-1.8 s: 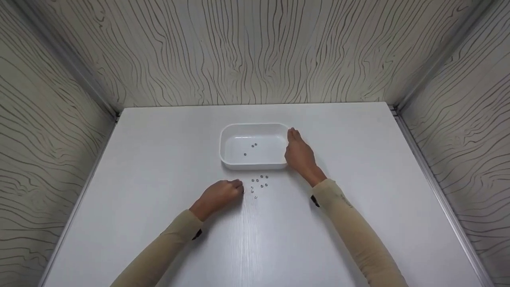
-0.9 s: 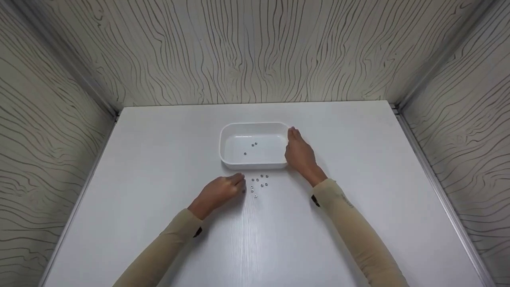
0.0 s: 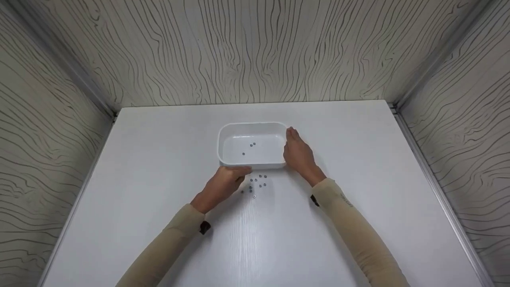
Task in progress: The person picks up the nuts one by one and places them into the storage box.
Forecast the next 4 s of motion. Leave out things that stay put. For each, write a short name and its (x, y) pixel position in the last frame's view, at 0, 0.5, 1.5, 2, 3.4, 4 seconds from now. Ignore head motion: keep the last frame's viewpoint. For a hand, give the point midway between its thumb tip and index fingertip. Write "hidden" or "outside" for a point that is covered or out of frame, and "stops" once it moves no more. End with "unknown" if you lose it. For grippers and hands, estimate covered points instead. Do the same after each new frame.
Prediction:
left hand: (256, 179) (252, 165) (248, 146) stops

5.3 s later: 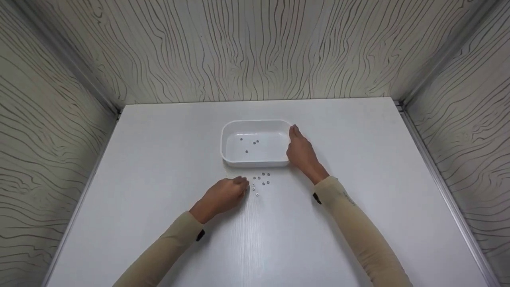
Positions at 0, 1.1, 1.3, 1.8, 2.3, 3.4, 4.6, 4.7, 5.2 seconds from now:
left hand: (251, 194) (251, 198) (250, 199) (250, 198) (250, 194) (254, 182) (253, 153) (253, 150) (250, 143)

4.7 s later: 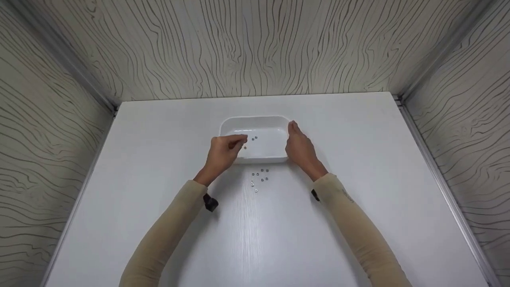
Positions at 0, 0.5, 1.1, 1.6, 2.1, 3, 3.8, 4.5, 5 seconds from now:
left hand: (252, 147) (249, 139) (246, 139) (247, 140) (245, 139) (266, 173) (262, 198) (260, 201) (258, 202)

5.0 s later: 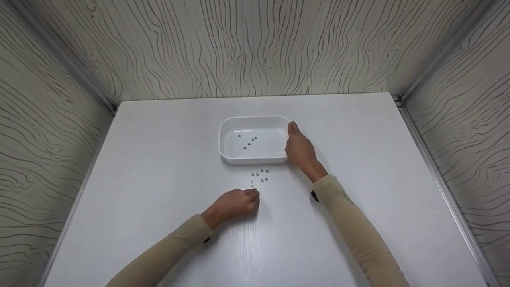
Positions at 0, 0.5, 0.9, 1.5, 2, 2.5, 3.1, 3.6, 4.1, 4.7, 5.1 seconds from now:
left hand: (258, 203) (255, 205) (256, 203) (257, 203) (259, 190) (260, 184) (261, 173) (258, 160) (256, 150) (246, 141) (244, 140)

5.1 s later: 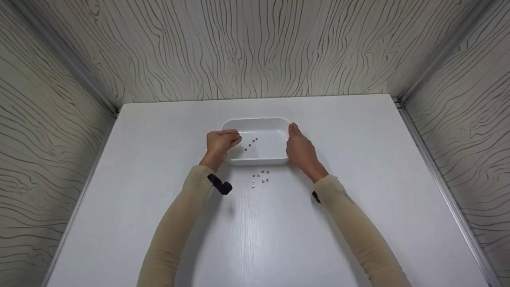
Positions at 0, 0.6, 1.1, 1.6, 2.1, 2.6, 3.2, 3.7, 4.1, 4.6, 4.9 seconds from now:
left hand: (244, 142) (243, 141) (253, 146) (263, 166) (262, 182) (258, 195) (258, 197) (258, 199) (258, 199) (257, 200) (257, 196)

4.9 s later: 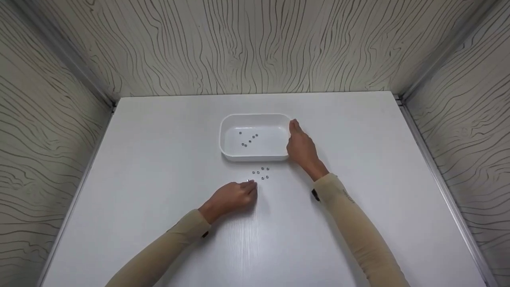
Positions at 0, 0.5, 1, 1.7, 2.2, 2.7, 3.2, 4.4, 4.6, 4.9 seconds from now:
left hand: (257, 193) (259, 190) (261, 180) (259, 155) (256, 144) (251, 136) (250, 137) (246, 133) (248, 133) (260, 145)

